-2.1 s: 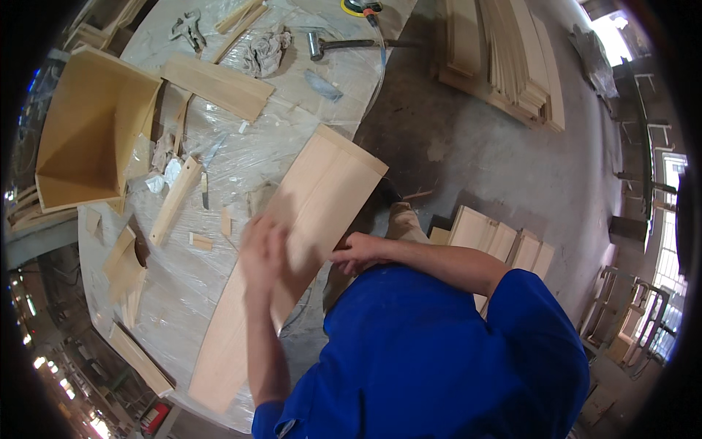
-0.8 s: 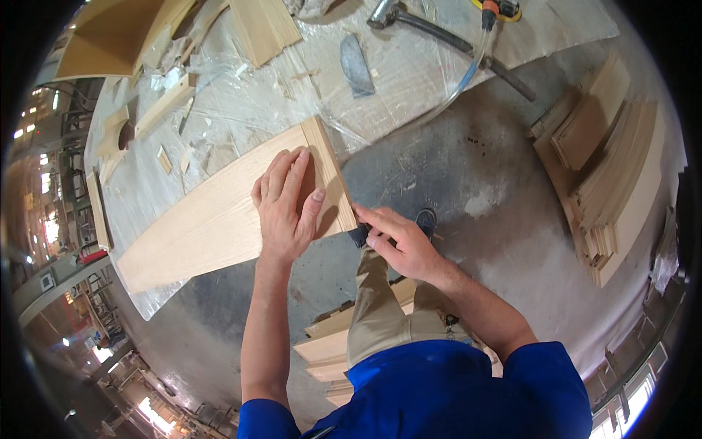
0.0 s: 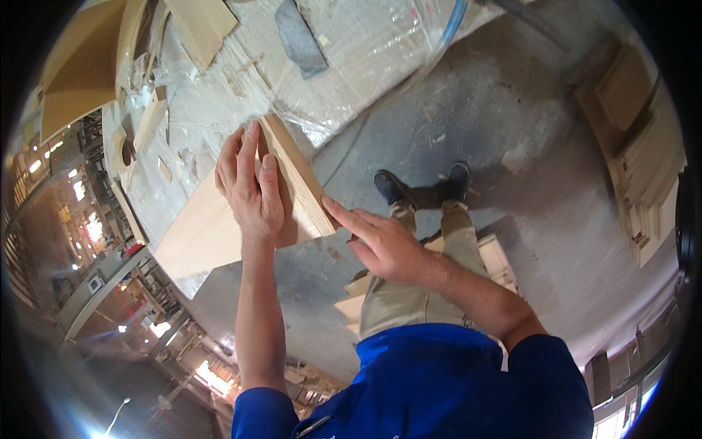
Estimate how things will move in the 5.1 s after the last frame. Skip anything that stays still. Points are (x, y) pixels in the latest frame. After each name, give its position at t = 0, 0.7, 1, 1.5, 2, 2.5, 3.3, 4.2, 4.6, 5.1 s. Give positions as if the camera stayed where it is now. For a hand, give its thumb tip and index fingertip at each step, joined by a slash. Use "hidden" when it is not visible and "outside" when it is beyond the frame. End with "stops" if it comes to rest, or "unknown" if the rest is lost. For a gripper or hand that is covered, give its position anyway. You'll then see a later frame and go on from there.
small flat metal blade: (167, 127) (167, 127) (167, 127) (167, 127) (167, 127) (168, 131) (358, 188) (351, 222) (350, 226) (348, 227)
left hand: (269, 158)/(255, 127) (304, 169)/(259, 126) (307, 166)/(262, 125) (306, 159)/(262, 120) (310, 165)/(265, 122) (306, 167)/(273, 128) (306, 168)/(254, 128) stops
right hand: (356, 244)/(329, 199) (357, 220)/(345, 206) (342, 211)/(343, 207) (353, 197)/(352, 192) (280, 24)/(279, 16) (170, 114)/(171, 113) (371, 188)/(358, 177) (357, 220)/(357, 215) stops

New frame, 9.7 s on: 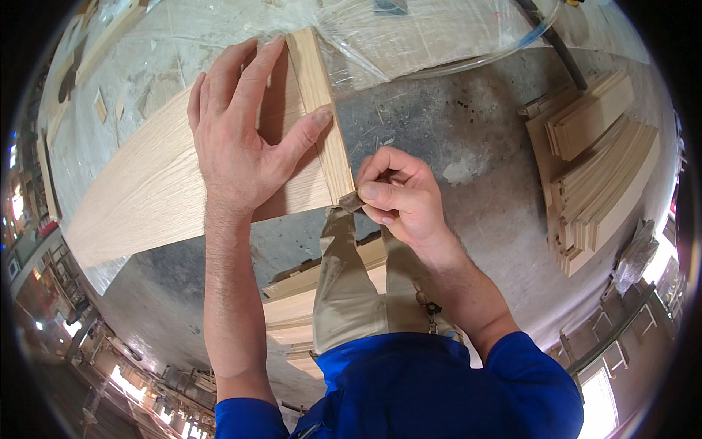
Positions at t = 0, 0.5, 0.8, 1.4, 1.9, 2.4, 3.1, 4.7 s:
small flat metal blade: (354, 200) (354, 198) (350, 195) (350, 188) (354, 196) (351, 190) (372, 141) (353, 189)
right hand: (365, 189)/(371, 186) (365, 185)/(373, 184) (364, 184)/(371, 183) (362, 174)/(370, 176) (366, 185)/(376, 183) (365, 178)/(372, 177) (380, 143)/(383, 140) (366, 179)/(368, 186)

